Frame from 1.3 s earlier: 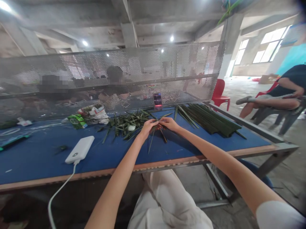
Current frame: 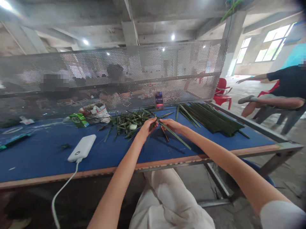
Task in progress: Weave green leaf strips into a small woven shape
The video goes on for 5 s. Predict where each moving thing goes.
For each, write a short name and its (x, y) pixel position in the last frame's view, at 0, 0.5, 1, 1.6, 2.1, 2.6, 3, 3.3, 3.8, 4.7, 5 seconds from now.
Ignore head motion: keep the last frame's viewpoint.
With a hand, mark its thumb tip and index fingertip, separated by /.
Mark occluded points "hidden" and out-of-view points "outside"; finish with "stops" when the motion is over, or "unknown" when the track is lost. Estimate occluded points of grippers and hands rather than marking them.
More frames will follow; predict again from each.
left hand: (158, 117)/(157, 122) (158, 118)/(156, 123) (161, 120)/(159, 123) (160, 124)/(163, 124) (164, 126)/(164, 126) (162, 120)/(161, 125) (161, 127)/(164, 127) (160, 127)/(163, 127) (162, 124)/(165, 122) (163, 120)/(164, 123) (165, 121)/(165, 124)
right hand: (159, 120)/(159, 124) (159, 122)/(158, 125) (160, 123)/(160, 121) (161, 122)/(162, 122) (161, 123)/(164, 123) (162, 120)/(162, 121) (158, 124)/(157, 121) (157, 125)/(160, 125) (160, 120)/(161, 121) (162, 117)/(164, 121) (163, 116)/(166, 121)

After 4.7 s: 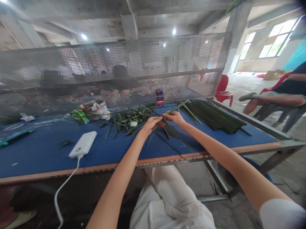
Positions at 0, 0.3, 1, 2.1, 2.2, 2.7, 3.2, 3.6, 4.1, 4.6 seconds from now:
right hand: (163, 114)/(165, 117) (164, 113)/(167, 118) (162, 115)/(163, 118) (163, 116)/(163, 120) (162, 116)/(163, 120) (162, 116)/(163, 120) (162, 116)/(163, 119) (169, 110)/(168, 104) (168, 112)/(166, 112) (165, 112)/(165, 113)

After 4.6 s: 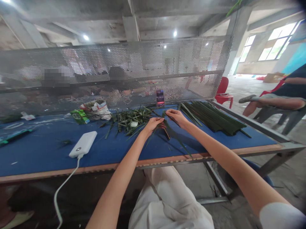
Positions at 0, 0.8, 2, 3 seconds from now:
left hand: (166, 118)/(166, 122) (166, 117)/(165, 121) (157, 113)/(158, 117) (159, 115)/(161, 116)
right hand: (165, 113)/(165, 114) (163, 115)/(164, 116) (161, 121)/(158, 117) (161, 120)/(162, 124)

